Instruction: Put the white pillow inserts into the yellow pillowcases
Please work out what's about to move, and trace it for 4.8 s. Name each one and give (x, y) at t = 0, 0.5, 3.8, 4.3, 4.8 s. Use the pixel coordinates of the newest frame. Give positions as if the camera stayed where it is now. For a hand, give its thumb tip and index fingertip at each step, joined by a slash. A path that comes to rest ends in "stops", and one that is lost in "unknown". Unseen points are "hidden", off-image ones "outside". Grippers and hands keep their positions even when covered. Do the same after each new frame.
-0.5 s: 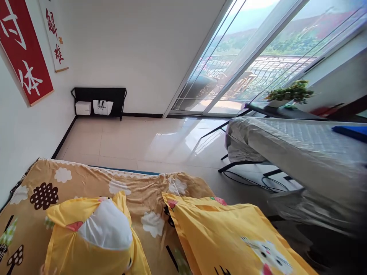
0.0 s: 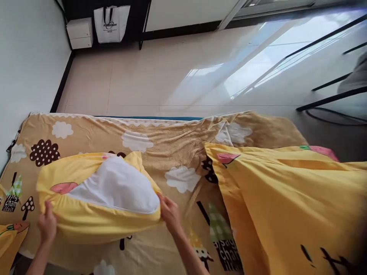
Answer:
white pillow insert: (114, 189) (116, 224) (115, 227) (117, 215) (109, 213)
yellow pillowcase with carrot print: (99, 205) (100, 220) (104, 199) (108, 192) (104, 194)
left hand: (51, 198)/(55, 214) (59, 215)/(64, 211) (126, 239)/(129, 218) (126, 220)/(130, 208) (149, 229)/(153, 216)
right hand: (158, 194)/(154, 201) (169, 236)/(167, 241) (149, 176)/(150, 180) (168, 181)/(168, 182) (164, 265)/(168, 272)

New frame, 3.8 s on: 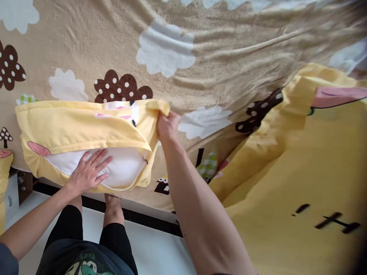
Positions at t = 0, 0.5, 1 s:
white pillow insert: (97, 164) (102, 154) (95, 148)
yellow pillowcase with carrot print: (89, 137) (94, 131) (90, 131)
left hand: (108, 174)/(115, 157) (111, 159)/(118, 148) (135, 163)/(142, 152)
right hand: (155, 110)/(155, 116) (184, 118)/(182, 119) (141, 189)/(142, 193)

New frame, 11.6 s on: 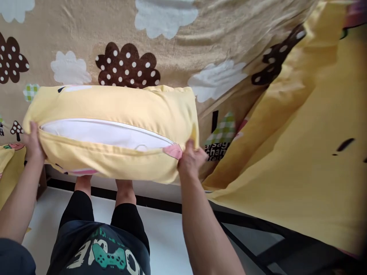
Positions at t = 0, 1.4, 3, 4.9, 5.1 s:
white pillow insert: (106, 134) (120, 153) (121, 119) hidden hidden
yellow pillowcase with carrot print: (114, 128) (131, 127) (132, 95) (136, 97) (129, 108)
left hand: (37, 122)/(44, 126) (51, 85)/(47, 88) (79, 129)/(74, 119) (15, 121)/(20, 107) (34, 126)/(32, 115)
right hand: (186, 139)/(180, 148) (223, 112)/(219, 121) (168, 144)/(180, 136) (275, 125)/(246, 126) (218, 137)/(214, 126)

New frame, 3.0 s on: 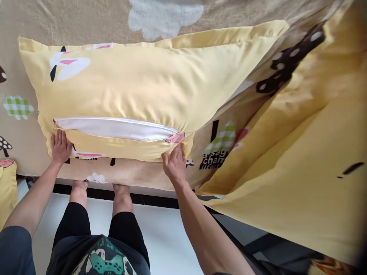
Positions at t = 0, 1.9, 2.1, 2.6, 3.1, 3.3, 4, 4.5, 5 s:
yellow pillowcase with carrot print: (126, 99) (130, 112) (122, 120) (124, 121) (116, 122) (117, 123) (115, 120) (116, 121) (113, 124)
left hand: (71, 142)/(64, 130) outside (15, 154)/(12, 139) (60, 95)/(53, 86) (93, 138)/(89, 125) (59, 146)/(51, 139) (41, 153)/(42, 157) (99, 149)/(99, 134) (51, 133)/(56, 132)
right hand: (165, 153)/(177, 143) (288, 162)/(252, 154) (220, 158)/(215, 143) (189, 81)/(197, 69) (128, 144)/(128, 131) (167, 155)/(174, 144) (189, 163)/(185, 163) (152, 158)/(154, 146) (175, 141)/(167, 142)

